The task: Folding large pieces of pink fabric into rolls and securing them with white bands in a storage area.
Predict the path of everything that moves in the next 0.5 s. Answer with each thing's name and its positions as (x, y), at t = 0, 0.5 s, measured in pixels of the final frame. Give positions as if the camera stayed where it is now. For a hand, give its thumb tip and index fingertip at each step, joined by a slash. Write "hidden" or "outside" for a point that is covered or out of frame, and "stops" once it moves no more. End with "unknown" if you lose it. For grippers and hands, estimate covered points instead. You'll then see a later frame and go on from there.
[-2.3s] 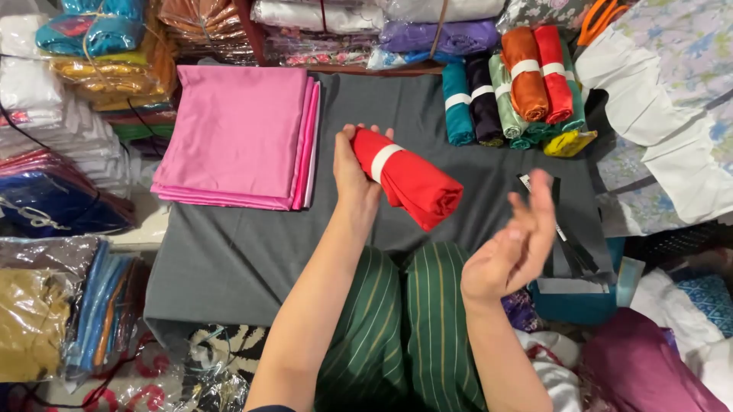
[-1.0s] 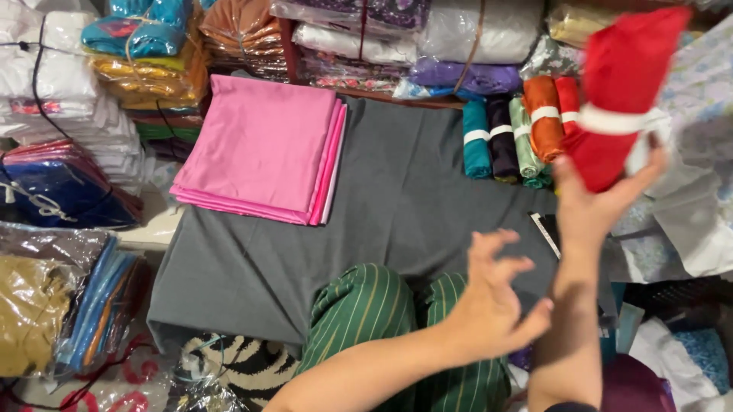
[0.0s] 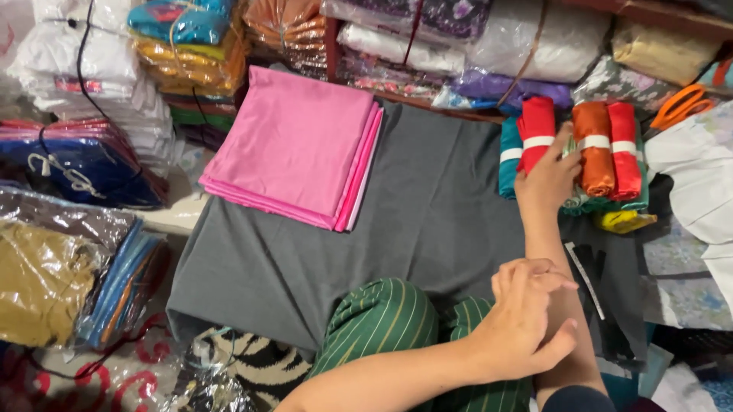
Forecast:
right hand: (523, 171)/(572, 125) (519, 169)/(552, 135)

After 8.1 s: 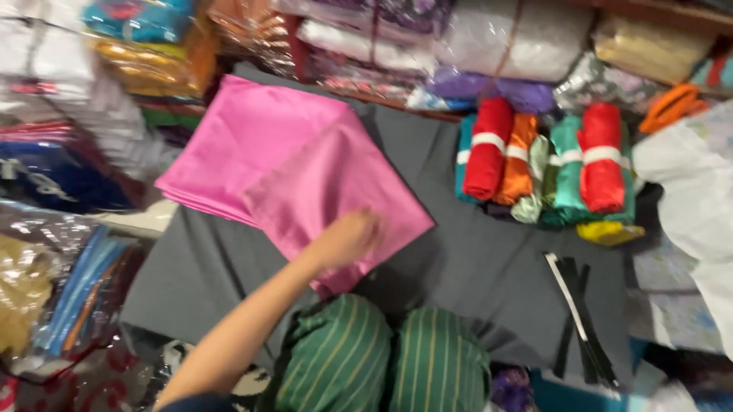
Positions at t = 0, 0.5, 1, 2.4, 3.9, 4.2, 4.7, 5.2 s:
dusty pink satin fabric: (338, 200) (330, 212) (334, 201) (237, 264) (362, 270) (365, 256) stops
left hand: (383, 240)/(383, 230) (311, 313)/(327, 290) (329, 226)/(317, 236) (259, 245)/(265, 205) (354, 238)/(360, 201) (307, 262)/(302, 241) (306, 312)/(312, 290) (306, 281)/(312, 282)

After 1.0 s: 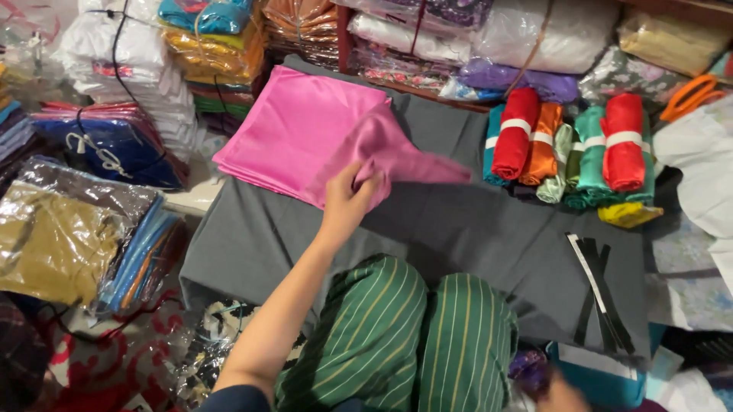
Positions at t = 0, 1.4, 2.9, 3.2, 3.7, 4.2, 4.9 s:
dusty pink satin fabric: (384, 157) (312, 194) (423, 191) (401, 218) (401, 219) (400, 220) (402, 226)
left hand: (378, 179)/(367, 187) (328, 182)/(330, 153) (412, 173)/(417, 143) (345, 226)/(341, 207) (345, 268)/(350, 250) (346, 241)/(350, 243) (347, 225)/(348, 206)
right hand: (541, 381)/(560, 350) (331, 236)/(323, 182) (491, 252)/(459, 252) (424, 279)/(424, 251) (450, 302)/(449, 274) (465, 300)/(440, 272) (461, 256)/(463, 209)

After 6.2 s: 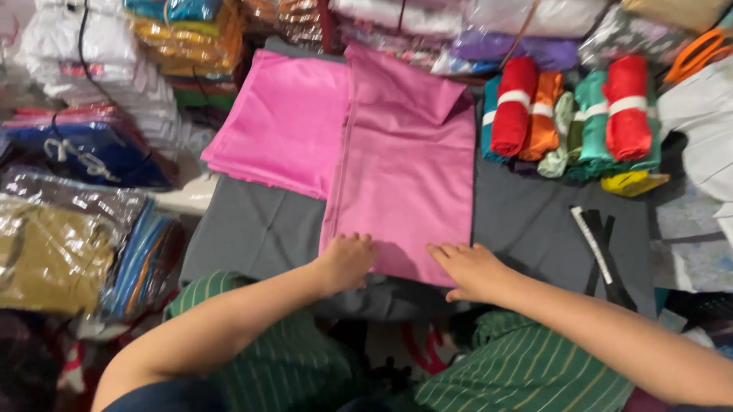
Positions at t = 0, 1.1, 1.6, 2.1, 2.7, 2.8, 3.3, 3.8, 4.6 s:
dusty pink satin fabric: (403, 172) (408, 152) (404, 185) (406, 179) (407, 171) (404, 165) (403, 164) (407, 165) (409, 197)
left hand: (361, 285)/(371, 250) (349, 215)/(350, 207) (344, 241)/(337, 246) (357, 191)/(361, 166) (349, 196)/(357, 162) (351, 197)/(358, 164) (359, 202)/(363, 177) (357, 263)/(368, 234) (363, 290)/(362, 276)
right hand: (449, 300)/(430, 248) (481, 230)/(464, 218) (493, 252)/(467, 237) (471, 197)/(458, 187) (470, 141)/(475, 107) (452, 176)/(448, 144) (444, 277)/(415, 224) (463, 268)/(426, 227) (480, 284)/(457, 261)

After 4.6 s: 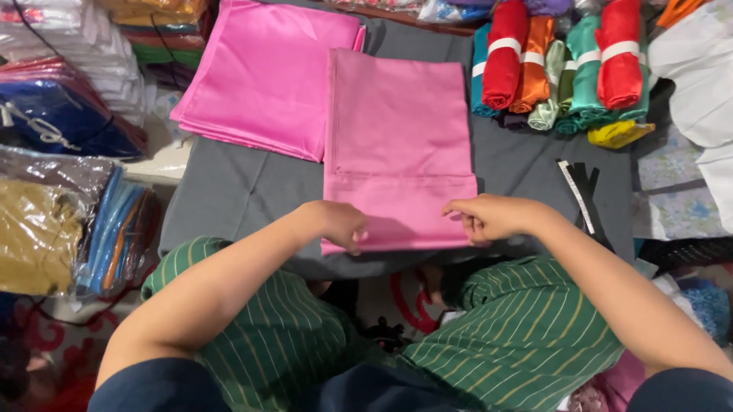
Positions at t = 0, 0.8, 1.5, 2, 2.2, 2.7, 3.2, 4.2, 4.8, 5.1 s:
dusty pink satin fabric: (400, 154) (403, 146) (401, 147) (399, 143) (399, 133) (403, 135) (404, 186) (400, 179) (381, 168) (381, 171)
left hand: (355, 252)/(354, 238) (349, 163)/(351, 142) (351, 259)/(356, 235) (356, 234)/(352, 216) (357, 217)/(347, 210) (345, 203)/(346, 196) (342, 145)/(347, 137) (339, 143)/(344, 130) (386, 264)/(380, 246) (330, 172)/(320, 174)
right hand: (472, 240)/(449, 218) (461, 163)/(449, 152) (460, 243)/(417, 202) (453, 241)/(422, 201) (451, 225)/(423, 192) (488, 216)/(464, 213) (463, 154)/(453, 141) (471, 151)/(450, 127) (466, 145)/(455, 125) (456, 132)/(459, 121)

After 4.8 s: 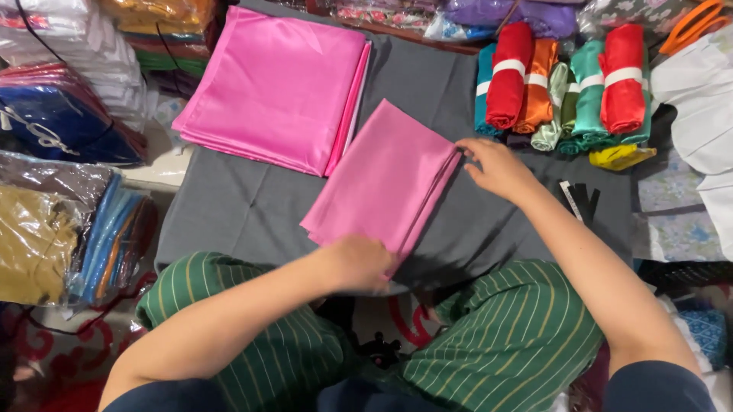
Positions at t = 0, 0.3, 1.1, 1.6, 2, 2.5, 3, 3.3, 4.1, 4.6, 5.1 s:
dusty pink satin fabric: (384, 187) (383, 188) (395, 180) (401, 184) (405, 180) (402, 178) (402, 181) (403, 180) (406, 174) (404, 173) (402, 169)
left hand: (387, 285)/(382, 266) (331, 187)/(321, 188) (348, 226)/(335, 217) (352, 215)/(336, 207) (364, 244)/(370, 207) (349, 263)/(372, 222) (364, 231)/(373, 227) (360, 241)/(373, 227) (359, 205)/(361, 197) (358, 202)/(344, 187) (382, 223)/(384, 220)
right hand: (470, 166)/(459, 144) (460, 151)/(463, 139) (444, 157)/(448, 126) (430, 203)/(423, 181) (444, 211)/(439, 191) (433, 226)/(432, 212) (409, 272)/(409, 254) (422, 272)/(405, 255) (436, 229)/(457, 208) (430, 230)/(475, 196) (431, 237)/(423, 205)

